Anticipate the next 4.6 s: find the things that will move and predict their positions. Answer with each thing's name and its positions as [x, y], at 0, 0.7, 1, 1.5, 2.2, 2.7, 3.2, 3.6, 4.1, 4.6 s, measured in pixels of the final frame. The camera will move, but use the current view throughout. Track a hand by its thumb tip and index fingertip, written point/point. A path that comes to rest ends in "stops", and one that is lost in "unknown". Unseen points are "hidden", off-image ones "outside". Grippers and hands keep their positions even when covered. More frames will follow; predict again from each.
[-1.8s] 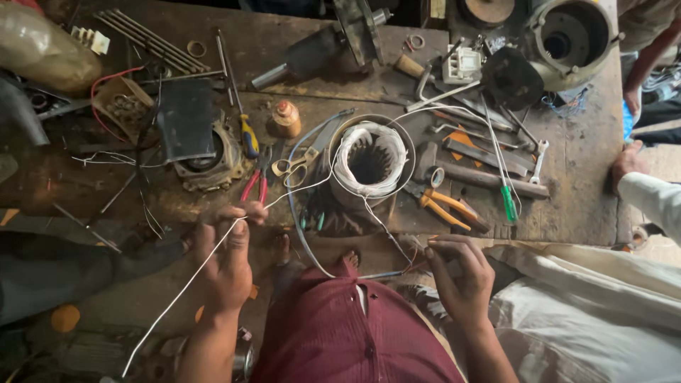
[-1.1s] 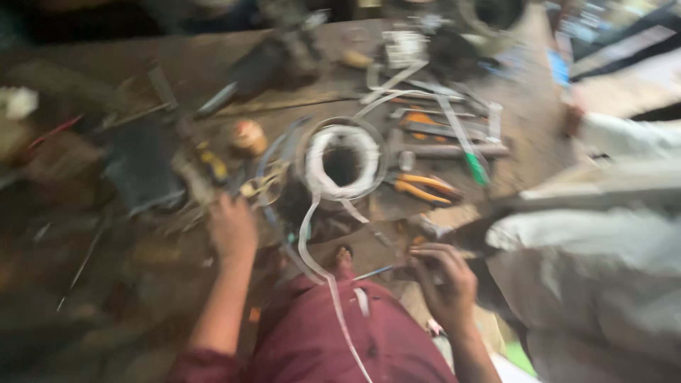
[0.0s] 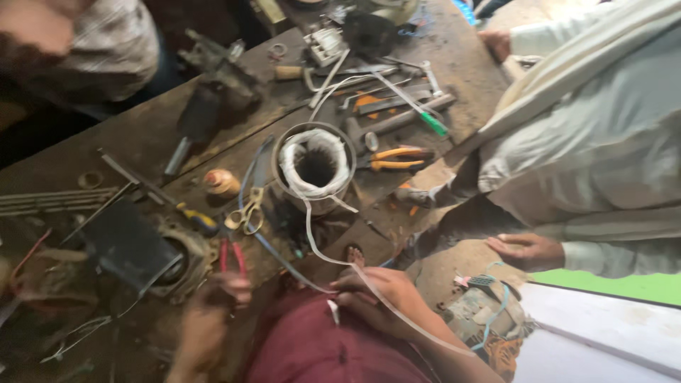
white lead wire: [351, 265] [353, 228] [380, 216] [377, 210] [375, 213] [383, 218] [299, 222] [346, 234] [351, 243] [353, 246]
flat metal scraping blade: hidden [411, 271] [393, 239] [393, 213] [389, 210] [366, 208] [394, 207] [415, 206] [359, 215] [362, 230]
left hand: [235, 278]/[243, 273] [361, 246]/[365, 230] [365, 235]/[369, 218] [366, 228]/[366, 214] [365, 229]/[362, 216] [367, 235]/[358, 233] [296, 235]/[283, 244] [337, 245]/[319, 252] [352, 254]/[340, 255] [353, 257]/[344, 251]
right hand: [341, 301]/[336, 286] [405, 294]/[392, 273] [400, 249]/[387, 226] [396, 234]/[378, 200] [392, 237]/[374, 201] [385, 241]/[379, 211] [635, 219]/[627, 206] [405, 237]/[405, 201] [359, 254]/[349, 207] [370, 247]/[347, 215]

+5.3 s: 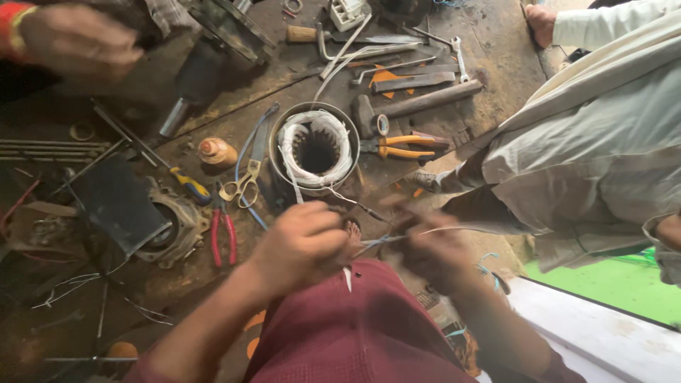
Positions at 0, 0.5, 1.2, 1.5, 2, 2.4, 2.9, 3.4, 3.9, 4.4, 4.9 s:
white lead wire: [362, 243] [344, 223] [359, 238] [344, 238] [347, 237] [350, 241] [329, 239] [348, 238] [329, 235] [342, 237] [332, 225]
flat metal scraping blade: [396, 221] [386, 234] [399, 240] [498, 212] [367, 226] [478, 208] [382, 206] [438, 192] [411, 210] [383, 229] [434, 192]
left hand: [356, 255]/[335, 248] [338, 229]/[330, 232] [349, 244]/[316, 244] [333, 242]/[310, 243] [335, 235]/[315, 233] [340, 237]/[312, 236] [330, 231]/[306, 231] [341, 244]/[312, 242] [330, 240]/[296, 244] [341, 237]/[325, 233] [343, 233]/[320, 231]
right hand: [425, 234]/[396, 201] [401, 250]/[386, 212] [404, 252]/[392, 226] [493, 222]/[490, 191] [375, 242]/[357, 219] [480, 217]/[470, 193] [376, 214]/[361, 175] [469, 213]/[441, 184] [448, 231]/[432, 211] [384, 237]/[365, 216] [412, 196]/[401, 169]

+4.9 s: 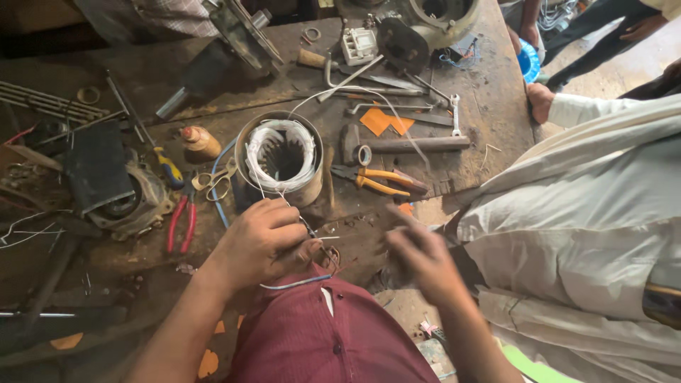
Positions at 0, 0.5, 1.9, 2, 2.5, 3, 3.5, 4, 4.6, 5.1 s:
flat metal scraping blade: [411, 234] [461, 215] [413, 133] stops
blue-grey cable: [222, 216] [222, 216] [235, 230] [233, 234] [220, 243] [216, 243] [219, 243] [228, 245] stops
left hand: [315, 253]/[294, 245] [293, 261]/[293, 239] [312, 275]/[310, 256] [311, 274]/[302, 262] [303, 276]/[300, 256] [315, 291]/[321, 270] [313, 278]/[313, 267] [334, 277]/[335, 271] [341, 281]/[342, 271] [341, 276]/[341, 268]
right hand: [394, 237]/[391, 209] [451, 230]/[448, 204] [372, 268]/[372, 254] [367, 274]/[364, 259] [320, 300]/[315, 283] [352, 283]/[331, 261] [376, 273]/[379, 269] [389, 238]/[389, 219] [362, 305]/[358, 298] [359, 308]/[354, 300]

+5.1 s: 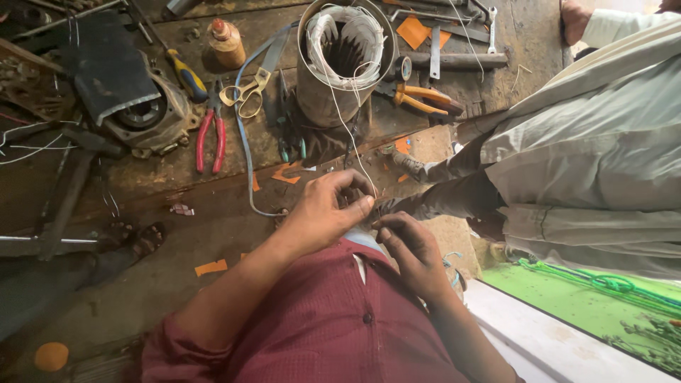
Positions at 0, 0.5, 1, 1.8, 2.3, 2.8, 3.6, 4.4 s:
white lead wire: [350, 136] [347, 137] [354, 129] [362, 130] [368, 118] [378, 135] [373, 133] [381, 127]
blue-grey cable: [250, 176] [248, 172] [248, 168] [247, 166] [251, 161] [258, 166] [253, 146] [266, 153]
left hand: [370, 202]/[367, 194] [371, 203]/[365, 194] [371, 206]/[368, 196] [367, 207]/[363, 196] [365, 204]/[364, 189] [365, 201]/[359, 190] [347, 195]/[344, 182] [357, 199]/[352, 185]
right hand: [382, 235]/[376, 228] [386, 183]/[388, 173] [386, 209]/[390, 198] [371, 230]/[369, 226] [366, 239]/[361, 232] [362, 240]/[359, 237] [363, 235]/[360, 231] [364, 210]/[361, 203]

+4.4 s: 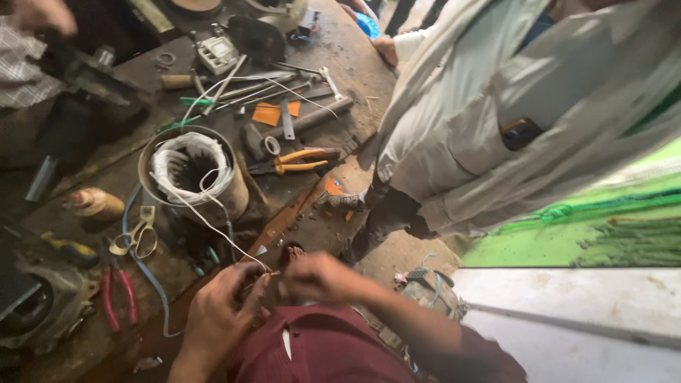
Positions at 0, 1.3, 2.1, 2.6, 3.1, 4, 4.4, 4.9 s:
blue-grey cable: [160, 289] [144, 303] stops
right hand: [283, 286]/[279, 280] [288, 250]/[289, 245] [292, 252]/[292, 249] [284, 274]/[282, 277] [286, 281]/[288, 287] [286, 282]/[276, 265] [286, 280]/[280, 273] [285, 270]/[284, 281]

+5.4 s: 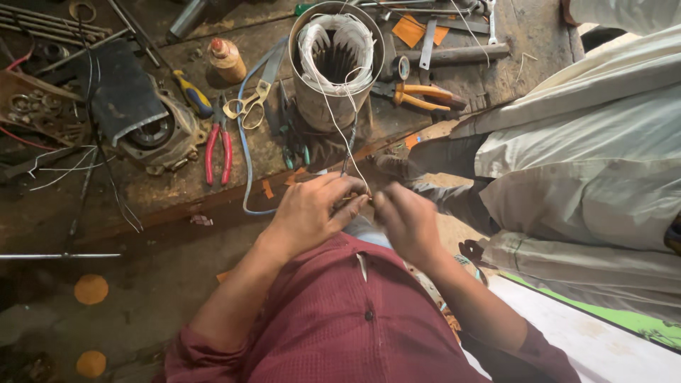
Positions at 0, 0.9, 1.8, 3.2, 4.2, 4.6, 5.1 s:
white lead wire: [344, 138] [351, 122] [324, 142] [299, 134] stops
blue-grey cable: [249, 172] [252, 166] [248, 173] hidden [238, 185] stops
orange-handled pliers: [417, 96] [417, 96] [417, 96] [417, 96] [390, 97] [397, 109] [400, 156]
left hand: [362, 205]/[361, 190] [361, 175]/[369, 156] [328, 230]/[323, 205] [326, 49]/outside [153, 241]/[101, 279] [184, 184]/[141, 172] [190, 192]/[158, 178]
right hand: [370, 205]/[375, 190] [379, 184]/[372, 189] [373, 201]/[374, 182] [432, 204]/[441, 186] [394, 114]/[404, 84] [402, 120]/[415, 114] [387, 166]/[389, 147]

